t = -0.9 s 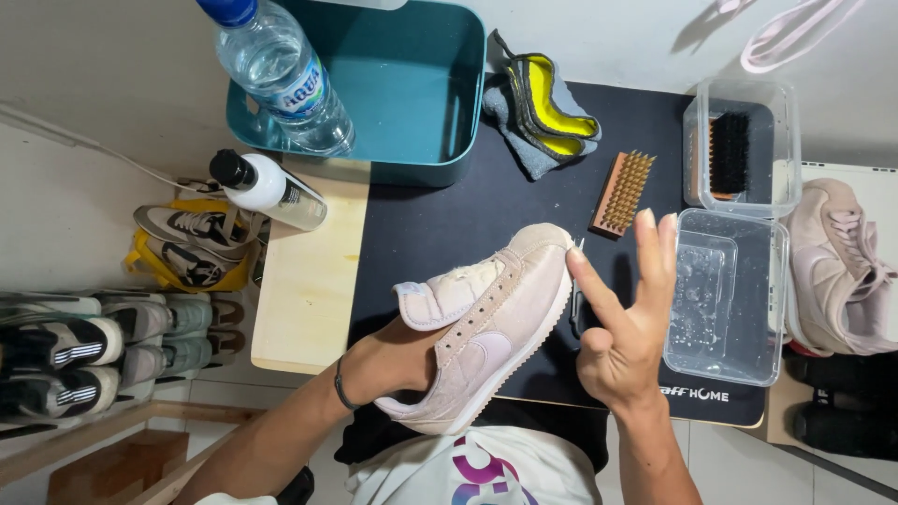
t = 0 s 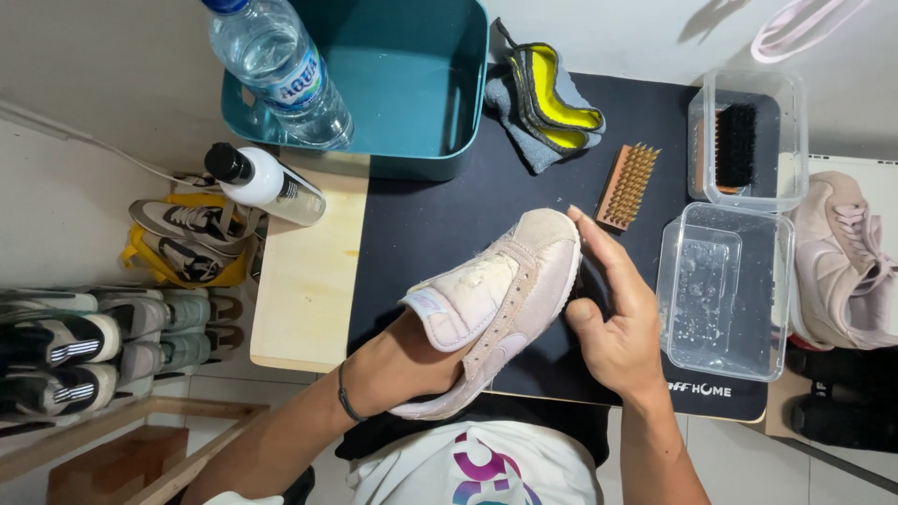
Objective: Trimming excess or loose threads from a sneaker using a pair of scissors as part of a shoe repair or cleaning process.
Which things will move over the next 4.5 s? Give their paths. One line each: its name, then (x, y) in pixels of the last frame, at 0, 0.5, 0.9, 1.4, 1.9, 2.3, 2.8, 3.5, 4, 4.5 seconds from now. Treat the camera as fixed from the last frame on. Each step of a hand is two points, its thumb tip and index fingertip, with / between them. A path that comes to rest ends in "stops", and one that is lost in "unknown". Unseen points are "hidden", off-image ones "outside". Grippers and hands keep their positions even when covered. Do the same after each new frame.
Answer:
pale pink unlaced sneaker: (494, 309) (542, 231) (551, 212) (566, 204) (568, 212) (571, 212) (538, 237) (533, 231) (523, 237) (528, 231)
left hand: (519, 352)/(520, 281) (547, 271)/(571, 210) (546, 260)/(569, 198) unknown
right hand: (562, 323)/(590, 217) (581, 188)/(633, 92) (622, 140)/(643, 83) (643, 133)/(627, 98) (654, 139)/(630, 106) (676, 135)/(633, 111) (672, 139)/(630, 114) (639, 154)/(623, 107) (599, 183)/(609, 110) (570, 209)/(609, 103)

